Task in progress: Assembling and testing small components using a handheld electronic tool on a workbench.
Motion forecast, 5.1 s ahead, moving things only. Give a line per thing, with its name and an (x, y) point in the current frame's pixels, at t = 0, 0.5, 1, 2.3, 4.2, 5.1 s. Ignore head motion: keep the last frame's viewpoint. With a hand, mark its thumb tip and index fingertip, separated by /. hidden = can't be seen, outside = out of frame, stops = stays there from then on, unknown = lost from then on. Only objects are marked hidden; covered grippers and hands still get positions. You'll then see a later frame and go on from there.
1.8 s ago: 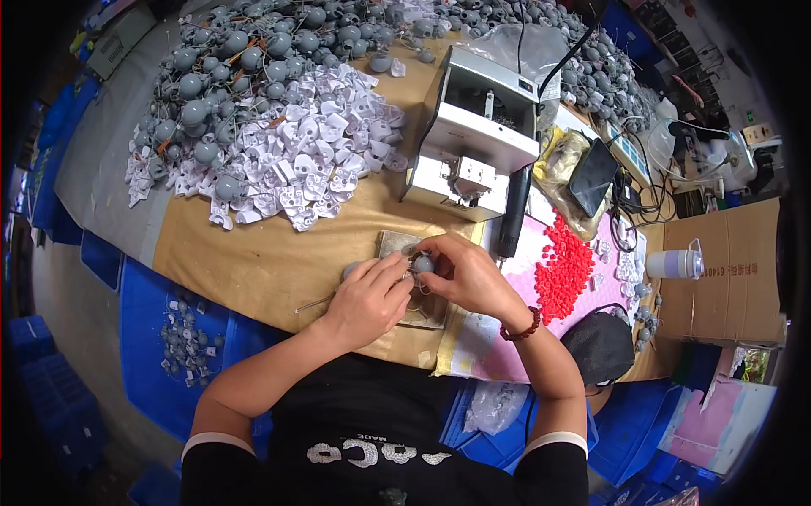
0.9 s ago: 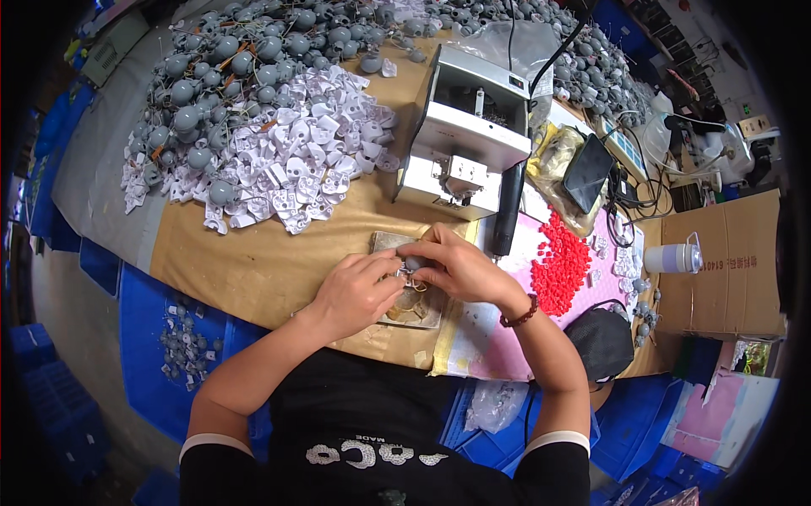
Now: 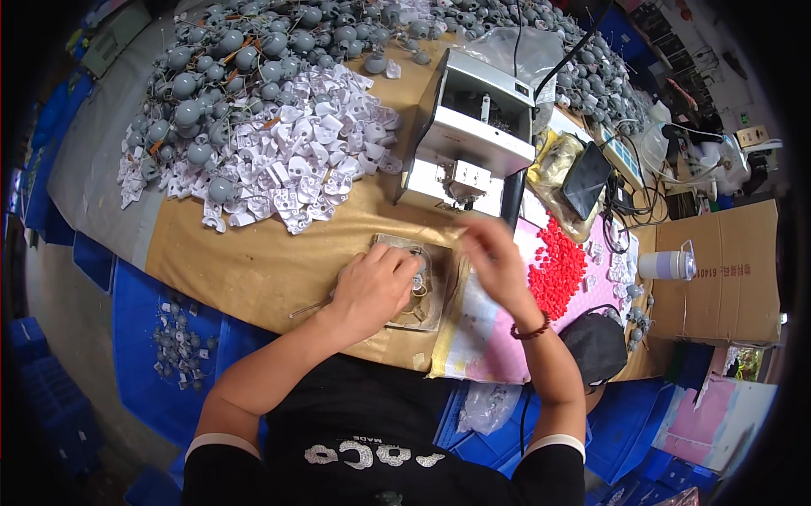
black electric screwdriver: (512, 202) (548, 190) (597, 142) (534, 270) (512, 215) (512, 215)
gray round plastic component with cord: (417, 263) (418, 264) (419, 264) hidden (401, 289) hidden
left hand: (403, 288)/(415, 264) (404, 288)/(415, 265) (407, 285)/(413, 267) (404, 285)/(408, 268) (378, 298)/(395, 278) (338, 213)/(350, 197)
right hand: (457, 246)/(461, 220) (531, 197)/(569, 179) (523, 129)/(563, 94) (430, 280)/(455, 238) (443, 250)/(437, 247) (539, 264)/(537, 259)

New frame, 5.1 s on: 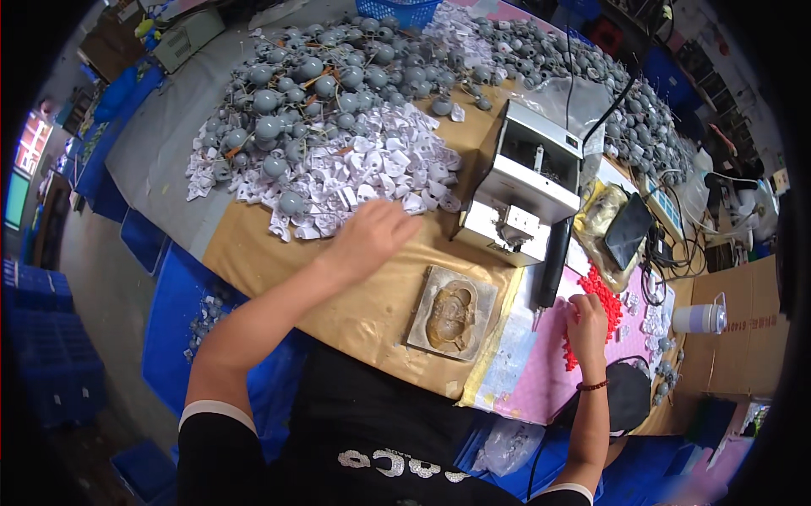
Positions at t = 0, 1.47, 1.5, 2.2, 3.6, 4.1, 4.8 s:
gray round plastic component with cord: hidden hidden hidden (482, 324) (422, 309) (492, 335) (466, 301)
left hand: (396, 241)/(408, 228) (303, 137)/(303, 129) (304, 137)/(304, 128) (475, 329)/(489, 301) (416, 332)/(436, 309) (432, 331)/(448, 309) (428, 327)/(447, 311)
right hand: (576, 310)/(574, 304) (456, 321)/(454, 311) (457, 321)/(455, 310) (482, 342)/(487, 302) (458, 339)/(453, 311) (495, 341)/(498, 318) (464, 319)/(471, 280)

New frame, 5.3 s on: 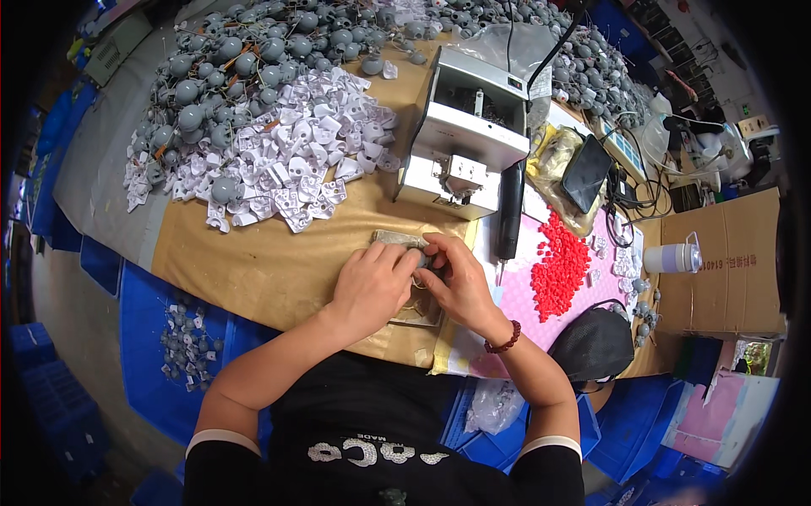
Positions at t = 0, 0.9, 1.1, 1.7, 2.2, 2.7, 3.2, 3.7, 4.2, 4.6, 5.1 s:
black electric screwdriver: (511, 209) (613, 185) (547, 121) (525, 221) (526, 228) (529, 238) (518, 269) (510, 253) (515, 205) (507, 210) (507, 210)
gray round plastic component with cord: (419, 258) (419, 261) (418, 261) hidden hidden hidden hidden hidden (419, 268) (416, 267) (255, 338)
left hand: (402, 283)/(413, 262) (405, 282)/(413, 261) (405, 281)/(412, 259) (403, 279)/(412, 262) (403, 278)/(411, 263) (403, 280)/(410, 265) (404, 279)/(410, 265) (403, 280)/(409, 261) (403, 285)/(411, 264) (401, 281)/(405, 262) (259, 336)/(269, 320)
right hand: (422, 271)/(430, 238) (542, 161)/(589, 119) (493, 112)/(526, 78) (440, 237)/(477, 168) (437, 243)/(474, 177) (428, 255)/(464, 195) (423, 269)/(443, 230) (426, 262)/(445, 221) (516, 216)/(524, 203) (423, 247)/(424, 243) (481, 250)/(481, 244)

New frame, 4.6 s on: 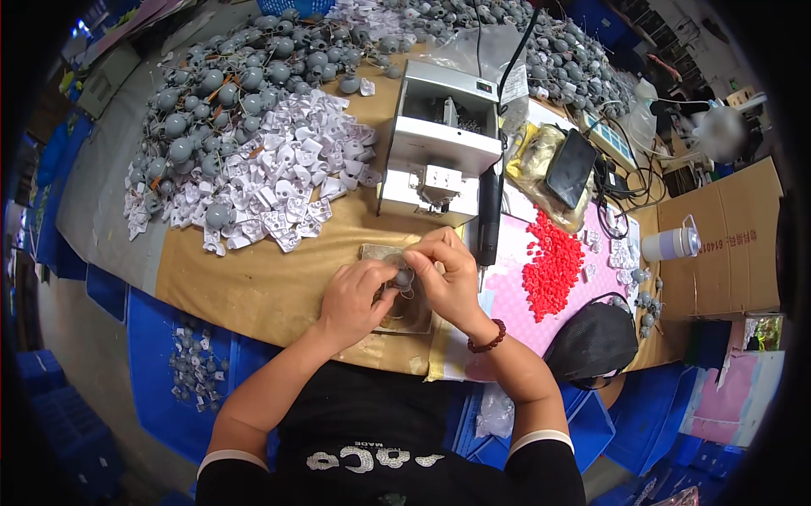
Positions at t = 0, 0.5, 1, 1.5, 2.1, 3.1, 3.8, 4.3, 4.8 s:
gray round plastic component with cord: (403, 277) (255, 354) hidden hidden hidden hidden hidden hidden hidden
gray round plastic component with cord: (218, 215) (218, 215) (218, 215) (218, 215) (218, 215) (235, 196) (370, 316) (377, 297) (370, 283)
left hand: (390, 292)/(392, 273) (259, 351)/(267, 336) (296, 261)/(305, 248) (335, 290)/(338, 279) (372, 289)/(374, 255) (250, 198)/(229, 180) (382, 332)/(369, 296) (387, 310)/(376, 283) (376, 305)/(384, 279)
right hand: (406, 257)/(407, 253) (466, 255)/(466, 249) (531, 246)/(532, 243) (534, 250)/(533, 245) (426, 289)/(427, 282) (406, 298)/(401, 285) (408, 318)/(396, 300) (410, 305)/(398, 285) (417, 310)/(405, 291)

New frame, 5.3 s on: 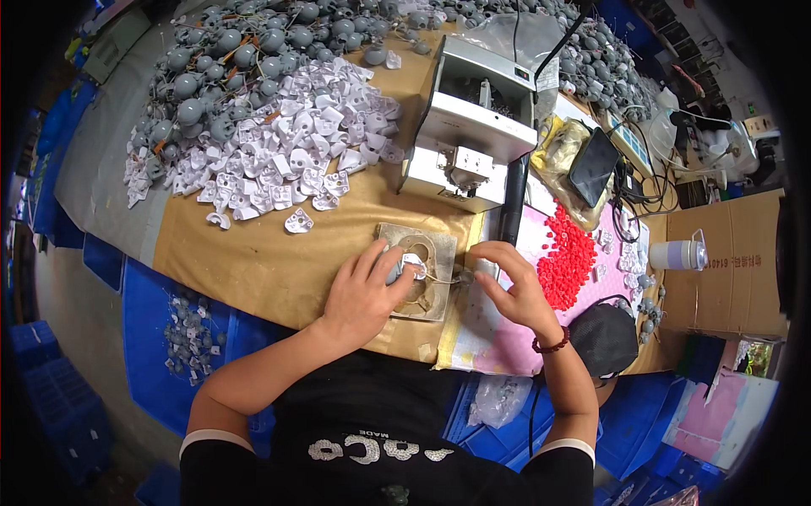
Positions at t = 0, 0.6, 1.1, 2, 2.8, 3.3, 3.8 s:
black electric screwdriver: (513, 202) (513, 202) (513, 202) (511, 202) (611, 141) (539, 182) (533, 215)
gray round plastic component with cord: (393, 271) (394, 270) (395, 270) (419, 255) (422, 255) hidden hidden
left hand: (384, 292)/(410, 268) (384, 293)/(409, 270) (386, 293)/(410, 273) (406, 276)/(415, 250) stops
right hand: (476, 281)/(471, 258) (469, 265)/(468, 250) (428, 278)/(431, 270) (506, 201)/(530, 179) (521, 132)/(569, 91) (449, 212)/(492, 140) (430, 239)/(478, 166)

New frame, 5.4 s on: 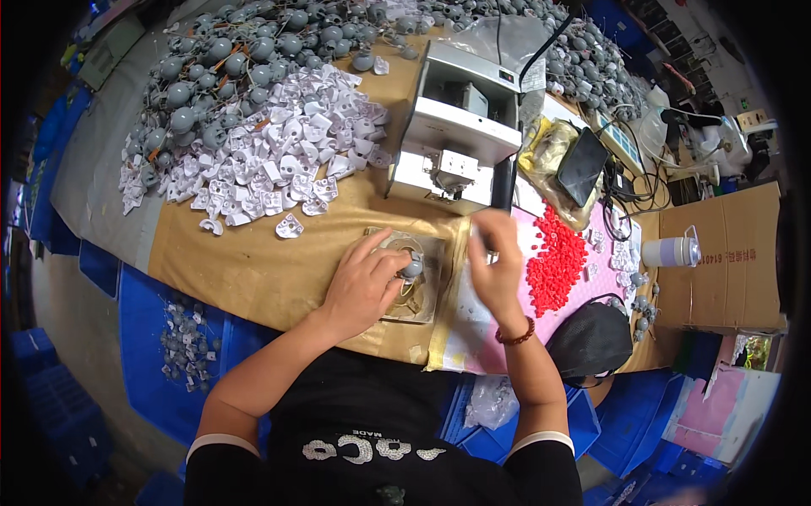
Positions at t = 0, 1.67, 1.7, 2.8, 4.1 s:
small white plastic housing: (289, 226) hidden hidden (401, 270) (402, 268)
left hand: (398, 283)/(404, 263) (294, 264)/(308, 240) (293, 267)/(307, 242) (317, 190)/(323, 164) (384, 327)/(388, 308)
right hand: (473, 235)/(484, 215) (545, 251)/(548, 249) (545, 250)/(548, 249) (410, 286)/(407, 275) (421, 297)/(414, 283)

